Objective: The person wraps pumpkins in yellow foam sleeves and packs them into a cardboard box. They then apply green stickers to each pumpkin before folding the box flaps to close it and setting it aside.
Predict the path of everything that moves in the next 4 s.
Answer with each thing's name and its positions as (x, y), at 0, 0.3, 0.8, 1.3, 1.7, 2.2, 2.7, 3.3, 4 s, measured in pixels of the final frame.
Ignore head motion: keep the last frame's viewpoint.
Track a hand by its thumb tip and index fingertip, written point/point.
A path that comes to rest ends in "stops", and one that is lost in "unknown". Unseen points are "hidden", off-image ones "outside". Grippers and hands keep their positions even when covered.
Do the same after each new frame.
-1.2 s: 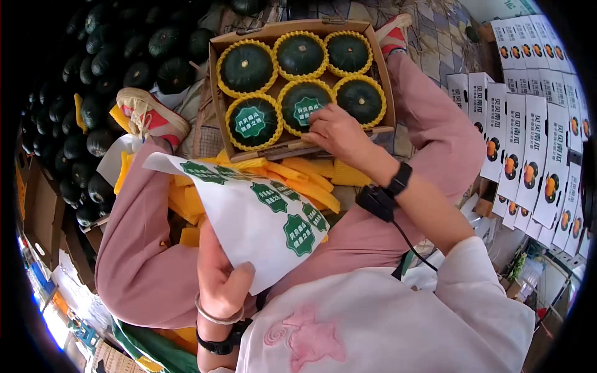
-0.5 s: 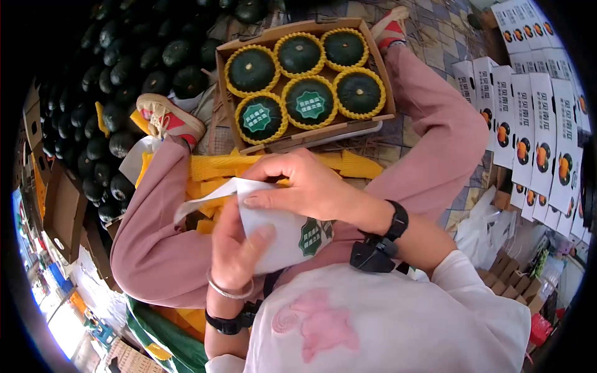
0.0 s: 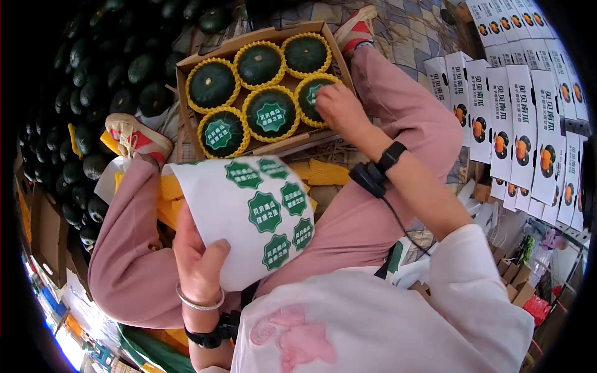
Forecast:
white sticker backing sheet: (243, 216) (250, 214) (218, 235) (200, 220) (195, 214) (183, 211) (183, 234) (188, 221) (188, 216)
green star-shaped sticker: hidden hidden hidden (142, 176) (170, 117) (208, 81) (215, 81) stops
green star-shaped sticker: (243, 174) (252, 171) (217, 202) (204, 189) (182, 155) (155, 151) (161, 180) (270, 42) (267, 46)
left hand: (222, 247)/(205, 190) (230, 240)/(216, 182) (195, 228)/(185, 188) (167, 226)/(145, 185) (168, 251)/(148, 201) (164, 242)/(165, 206) (163, 261)/(169, 230) (155, 275)/(161, 224) (121, 255)/(131, 220)
right hand: (316, 109)/(320, 102) (302, 116)/(301, 83) (173, 191)/(175, 184) (159, 170)/(162, 164) (189, 106)/(193, 110) (221, 100)/(219, 95) (187, 190)/(177, 165) (267, 52)/(269, 46) (236, 171)/(226, 131)

